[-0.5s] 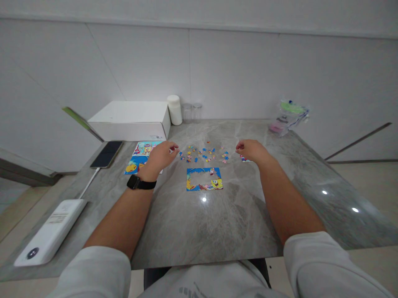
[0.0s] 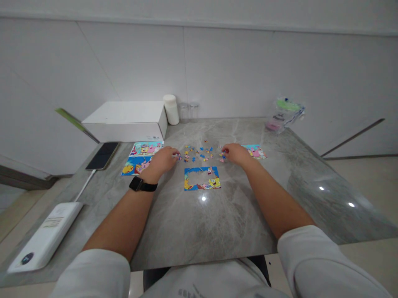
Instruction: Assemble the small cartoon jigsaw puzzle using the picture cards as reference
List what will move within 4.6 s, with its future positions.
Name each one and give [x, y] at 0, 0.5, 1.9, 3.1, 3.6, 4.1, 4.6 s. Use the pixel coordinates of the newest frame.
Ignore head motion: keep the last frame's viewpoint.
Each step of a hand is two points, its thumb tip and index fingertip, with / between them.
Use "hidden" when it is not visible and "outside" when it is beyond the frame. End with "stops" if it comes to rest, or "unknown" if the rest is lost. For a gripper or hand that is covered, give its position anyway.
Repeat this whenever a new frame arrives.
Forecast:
pink patterned jigsaw piece: [205, 142] [205, 140] [215, 165] [213, 175] [213, 175] [214, 175] hidden
left hand: [178, 158]/[179, 155] [180, 155]/[182, 153] [201, 172]/[205, 170] [212, 194]/[216, 189] [212, 194]/[217, 189] stops
right hand: [226, 155]/[222, 153] [207, 141]/[206, 139] [217, 165]/[215, 165] [215, 176]/[212, 176] [215, 177]/[212, 177] [218, 175]/[216, 176] [222, 166]/[220, 167]

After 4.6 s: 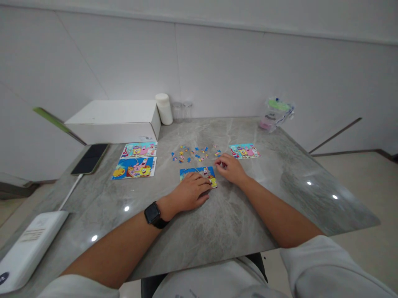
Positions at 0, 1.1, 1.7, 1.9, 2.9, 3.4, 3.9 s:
right hand: [218, 165]/[215, 167] [215, 139]/[214, 136] [226, 147]/[225, 146] [231, 143]/[229, 143] [222, 151]/[220, 150] [221, 153]/[220, 152] [215, 147]/[213, 146]

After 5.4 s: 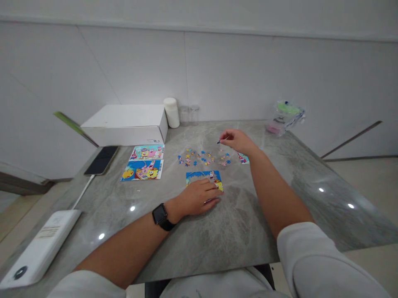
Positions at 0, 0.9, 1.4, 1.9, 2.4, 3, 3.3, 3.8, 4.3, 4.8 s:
dark blue jigsaw piece: [219, 142] [216, 170] [215, 175] [214, 174] [214, 174] [215, 172] [216, 173] [216, 176] stops
left hand: [218, 200]/[223, 196] [216, 199]/[219, 194] [217, 200]/[221, 196] [216, 200]/[221, 196] [216, 201]/[220, 197] [216, 201]/[219, 198] [216, 201]/[219, 196] [219, 208]/[220, 207] [220, 217]/[217, 215] [219, 216]/[217, 214]
right hand: [219, 143]/[220, 142] [217, 173]/[216, 172] [216, 177]/[215, 175] [217, 175]/[214, 175] [215, 175]/[214, 175] [216, 172]/[215, 172] [215, 172]/[214, 173] [215, 161]/[213, 160] [208, 163]/[207, 162] [211, 164]/[210, 163]

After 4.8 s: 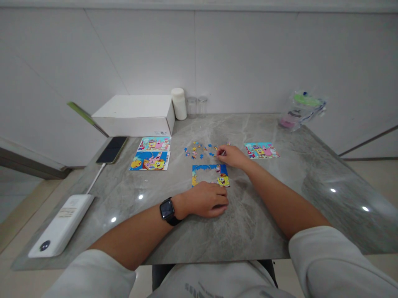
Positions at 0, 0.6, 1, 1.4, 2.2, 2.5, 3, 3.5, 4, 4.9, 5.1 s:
pale multicolored jigsaw piece: [216, 156] [215, 151] [217, 162] [218, 173] [217, 173] [217, 173] [218, 173] stops
left hand: [224, 210]/[223, 208] [225, 209]/[224, 207] [226, 210]/[225, 194] [226, 209]/[226, 193] [227, 209]/[224, 193] [227, 209]/[223, 192] [225, 207]/[223, 193] [226, 206]/[224, 192] [208, 183]/[210, 175] [197, 188]/[198, 175] [197, 188]/[199, 175]
right hand: [218, 158]/[217, 157] [214, 153]/[216, 151] [219, 163]/[217, 162] [221, 172]/[218, 173] [221, 174]/[217, 175] [220, 174]/[218, 174] [221, 172]/[219, 172] [223, 175]/[220, 176] [235, 172]/[230, 170] [230, 180]/[225, 177] [230, 180]/[225, 177]

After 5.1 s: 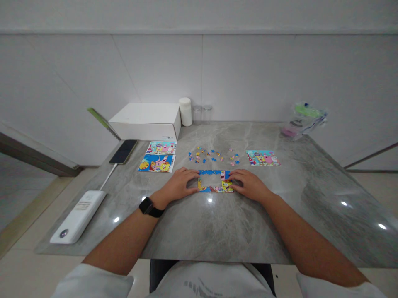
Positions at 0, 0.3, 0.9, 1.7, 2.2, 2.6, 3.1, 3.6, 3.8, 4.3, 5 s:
yellow jigsaw piece: hidden hidden hidden hidden hidden hidden [198, 154] [205, 155] [212, 163] [210, 173] [202, 171]
left hand: [199, 190]/[201, 179] [199, 187]/[201, 178] [193, 178]/[195, 176] [188, 175]/[191, 175] [187, 175]/[190, 174] [187, 174]/[191, 175] [187, 174]/[191, 174] [187, 174]/[191, 174] [190, 171]/[194, 171] [208, 178]/[206, 179] [202, 172]/[199, 175]
right hand: [231, 185]/[226, 181] [233, 181]/[228, 178] [243, 172]/[237, 168] [222, 158]/[219, 156] [204, 150]/[201, 148] [205, 151]/[202, 150] [200, 155]/[199, 154] [205, 156]/[205, 155] [212, 167]/[211, 166] [212, 176]/[211, 169] [211, 175]/[210, 164]

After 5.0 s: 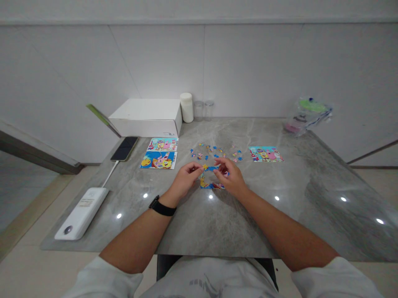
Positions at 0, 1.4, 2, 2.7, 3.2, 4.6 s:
yellow jigsaw piece: [205, 167] [203, 181] [203, 182] [204, 181] stops
left hand: [205, 168]/[202, 171] [201, 184]/[202, 181] [203, 186]/[206, 183] [202, 186]/[206, 185] [200, 187]/[203, 185] [198, 172]/[200, 171]
right hand: [214, 171]/[213, 161] [209, 182]/[206, 183] [208, 184]/[206, 184] [210, 183]/[207, 184] [210, 183]/[207, 185] [247, 156]/[245, 151]

